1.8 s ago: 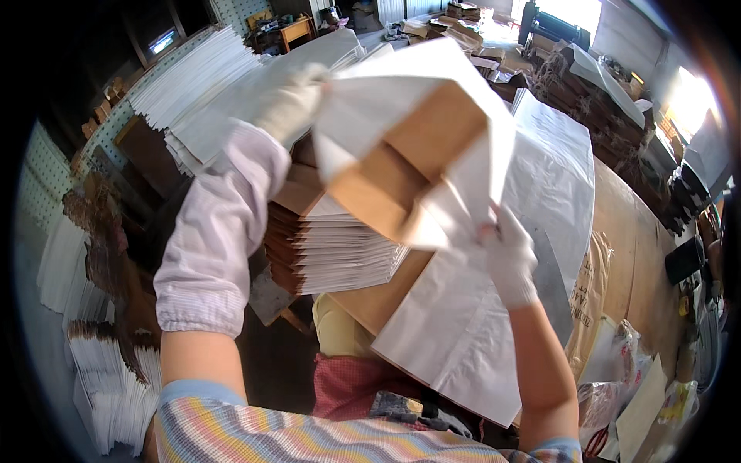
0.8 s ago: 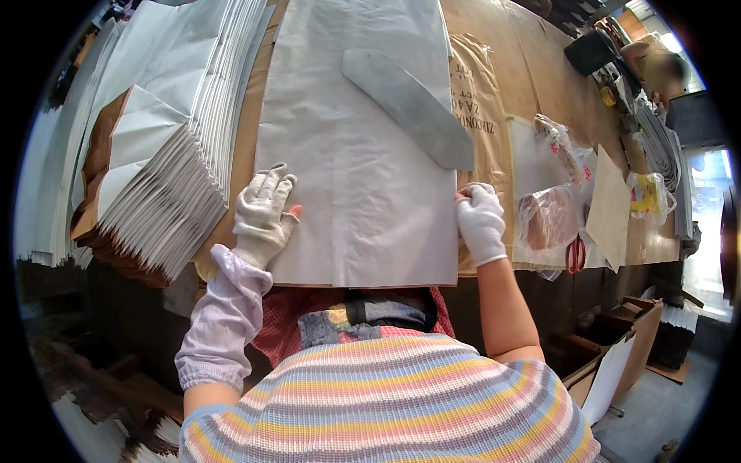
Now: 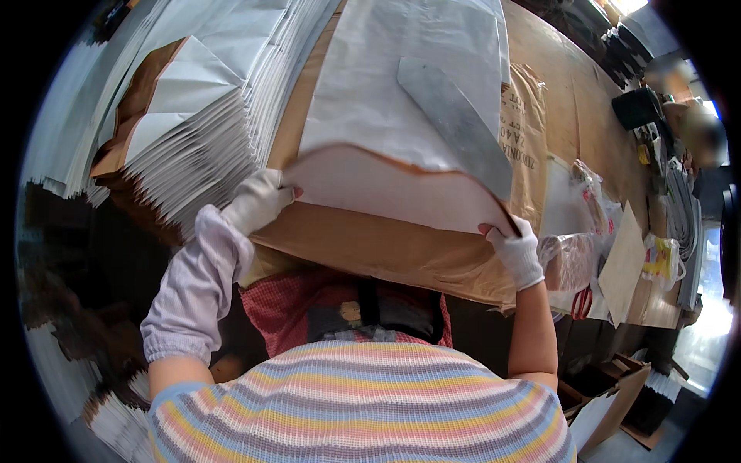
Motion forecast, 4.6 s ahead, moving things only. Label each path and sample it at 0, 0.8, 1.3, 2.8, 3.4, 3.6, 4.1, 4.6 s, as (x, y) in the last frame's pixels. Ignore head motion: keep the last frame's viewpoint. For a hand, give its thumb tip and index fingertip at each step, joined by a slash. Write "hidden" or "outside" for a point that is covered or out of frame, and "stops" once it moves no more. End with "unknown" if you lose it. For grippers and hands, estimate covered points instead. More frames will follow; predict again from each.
white paper bag with brown lining: (399, 110) (404, 109) (401, 108) (418, 106) (401, 155) (397, 142) (395, 134) (394, 134)
left hand: (303, 195)/(300, 195) (301, 162)/(290, 176) (301, 163)/(286, 169) (364, 135)/(376, 100) (416, 237)/(427, 212) (415, 223)/(416, 198) (405, 173)/(404, 138) (303, 195)/(313, 165)
right hand: (484, 229)/(485, 225) (483, 209)/(490, 207) (409, 200)/(420, 160) (392, 262)/(393, 252) (524, 236)/(483, 197) (478, 225)/(471, 192) (431, 225)/(449, 191) (405, 210)/(426, 169)

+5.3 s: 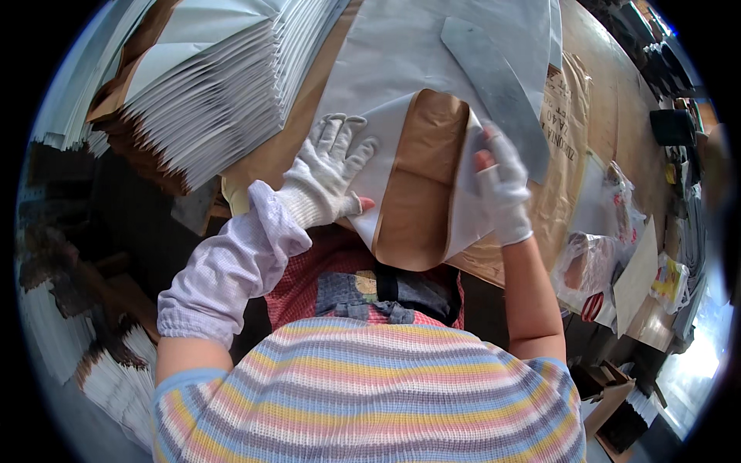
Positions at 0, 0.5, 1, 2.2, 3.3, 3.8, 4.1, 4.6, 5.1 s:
gray metal folding plate: (499, 93) (490, 82) (396, 177) (431, 182) hidden hidden (472, 169) (581, 68) (581, 68)
white paper bag with brown lining: (434, 98) (436, 89) (426, 82) (459, 102) (449, 82) (448, 77) (451, 78) (407, 60) outside
left hand: (360, 203)/(370, 142) (408, 172)/(405, 114) (344, 207)/(349, 165) (332, 209)/(350, 173) (379, 148)/(389, 126) (380, 170)/(387, 121) (320, 153)/(314, 133) (293, 29)/(310, 17) (133, 85)/(131, 83)
right hand: (473, 153)/(490, 125) (539, 130)/(538, 123) (476, 167)/(478, 162) (415, 207)/(425, 166) (454, 180)/(465, 161) (472, 196)/(477, 168) (489, 162)/(507, 153) (487, 175)/(488, 163) (257, 43)/(259, 30)

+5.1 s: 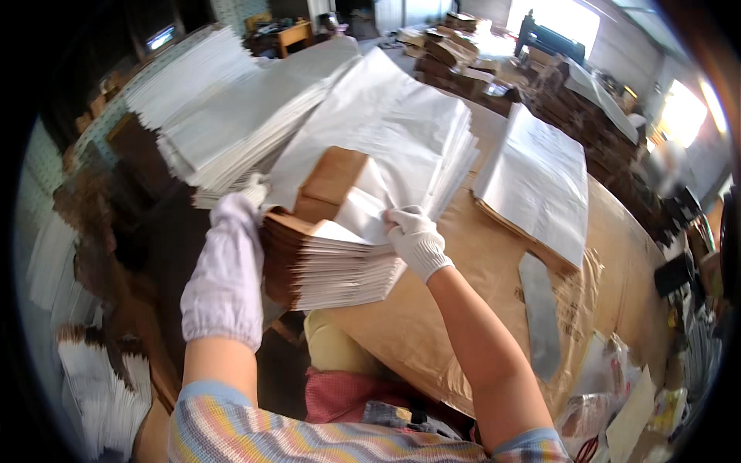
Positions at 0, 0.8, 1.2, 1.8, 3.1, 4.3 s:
gray metal folding plate: (540, 315) (549, 256) (547, 213) (547, 213) (524, 286) (524, 291)
white paper bag with brown lining: (370, 145) (387, 149) stops
white paper bag with brown lining: (538, 179) (538, 179) (538, 179) (544, 229) (501, 311) (500, 317)
batch of flat white paper bags: (535, 188) (535, 188) (552, 188) (546, 233) (501, 324) (501, 324)
left hand: (263, 180)/(260, 176) (418, 338)/(431, 309) (415, 338)/(428, 311) (408, 322)/(413, 293) (426, 337)/(445, 317) (419, 342)/(420, 339)
right hand: (389, 228)/(389, 215) (578, 265)/(579, 265) (538, 243)/(541, 232) (533, 322)/(533, 319) (527, 321)/(539, 302) (533, 396)/(534, 393)

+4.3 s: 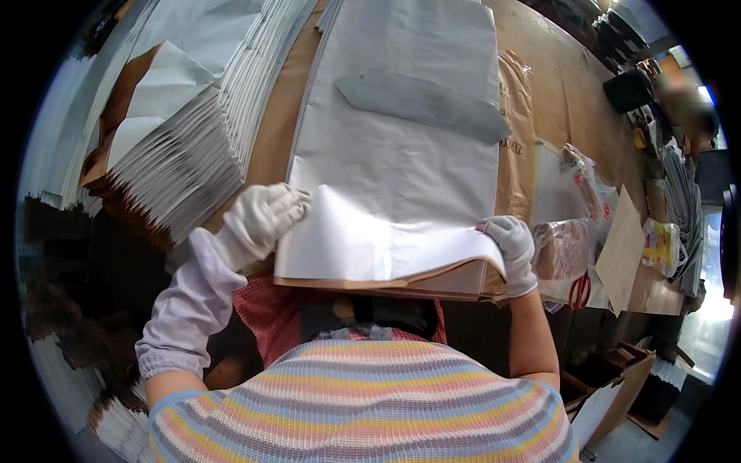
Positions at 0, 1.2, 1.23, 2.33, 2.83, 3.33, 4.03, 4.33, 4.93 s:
white paper bag with brown lining: (399, 145) (407, 115) (406, 114) (403, 117) (397, 133) (398, 129) (404, 111) (409, 116) (398, 156)
left hand: (302, 210)/(306, 206) (302, 172)/(293, 182) (302, 171)/(293, 181) (307, 174)/(291, 157) (323, 197)/(316, 146) (338, 199)/(326, 141) (359, 210)/(361, 141) (370, 163)/(364, 118) (391, 276)/(401, 251)
right hand: (482, 233)/(482, 229) (486, 209)/(495, 209) (486, 206)/(495, 203) (418, 196)/(426, 157) (442, 206)/(456, 163) (431, 206)/(444, 161) (419, 241)/(438, 202) (400, 235)/(403, 221) (527, 230)/(484, 196)

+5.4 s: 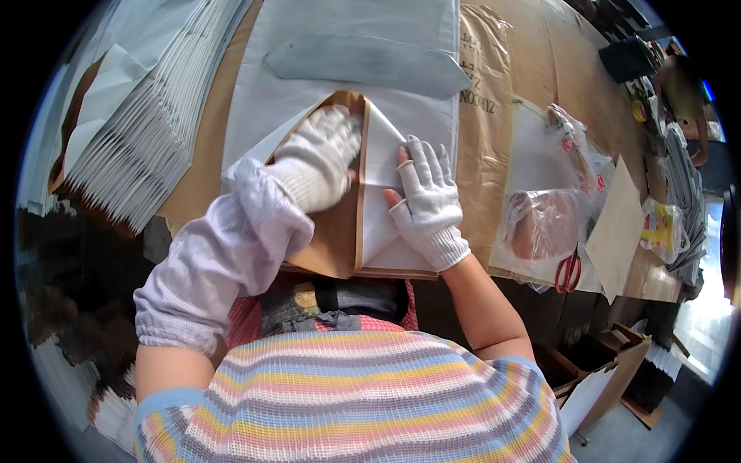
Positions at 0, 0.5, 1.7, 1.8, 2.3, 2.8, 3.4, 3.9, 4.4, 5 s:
gray metal folding plate: (367, 64) (367, 64) (367, 64) (367, 64) (367, 64) (351, 59) (323, 185) (313, 185) (321, 181) (329, 174)
white paper bag with brown lining: (345, 110) (335, 104) (278, 110) (281, 109) (311, 103) (311, 101) (302, 96) (295, 98) (331, 96) (351, 88)
left hand: (346, 174)/(351, 136) (215, 159)/(245, 126) (236, 198)/(244, 150) (258, 203)/(253, 152) (284, 201)/(270, 149) (297, 209)/(285, 148) (258, 213)/(215, 174) (278, 230)/(270, 188) (265, 227)/(268, 191) (262, 228)/(268, 190)
right hand: (388, 196)/(404, 150) (367, 187)/(382, 140) (279, 204)/(271, 196) (279, 212)/(271, 197) (313, 123)/(313, 97) (394, 72)/(413, 42) (394, 162)/(395, 156) (384, 154)/(380, 148) (331, 210)/(332, 159) (330, 221)/(327, 167)

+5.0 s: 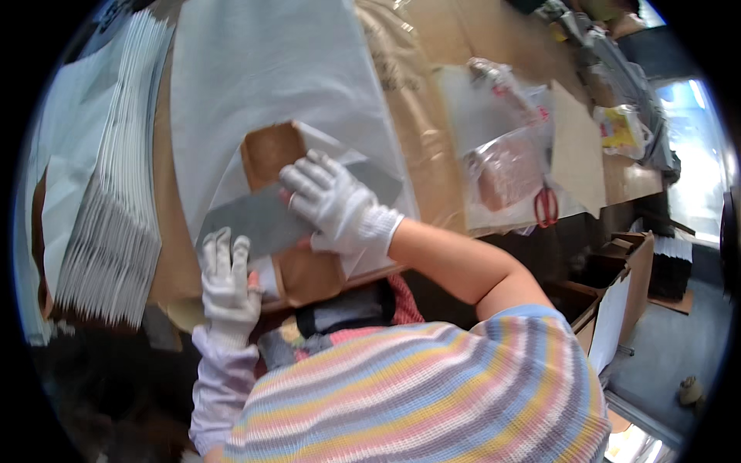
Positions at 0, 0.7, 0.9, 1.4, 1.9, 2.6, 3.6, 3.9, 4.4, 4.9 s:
gray metal folding plate: (289, 212) (284, 220) (287, 214) (297, 189) (297, 211) (297, 143) (360, 94) stops
white paper bag with brown lining: (278, 127) (269, 102) (263, 134) (273, 133) (264, 135) (268, 117) (88, 173) (78, 152) stops
white paper bag with brown lining: hidden hidden hidden (315, 273) (315, 273) (315, 273) (315, 273) (315, 273) (272, 146) (265, 137)
left hand: (249, 283)/(241, 247) (252, 288)/(247, 247) (257, 274)/(255, 246) (259, 235)/(237, 207) (275, 248)/(274, 206) (217, 246)/(211, 238) (63, 274)/(61, 272) (76, 325)/(55, 311) (217, 233)/(212, 211) (206, 250)/(204, 237)
right hand: (306, 253)/(285, 206) (313, 233)/(298, 213) (359, 225)/(341, 222) (356, 213)/(362, 173) (341, 227)/(324, 197) (356, 144)/(371, 123) (142, 215)/(133, 200) (348, 204)/(355, 167) (395, 164)/(399, 158) (395, 192)/(393, 187)

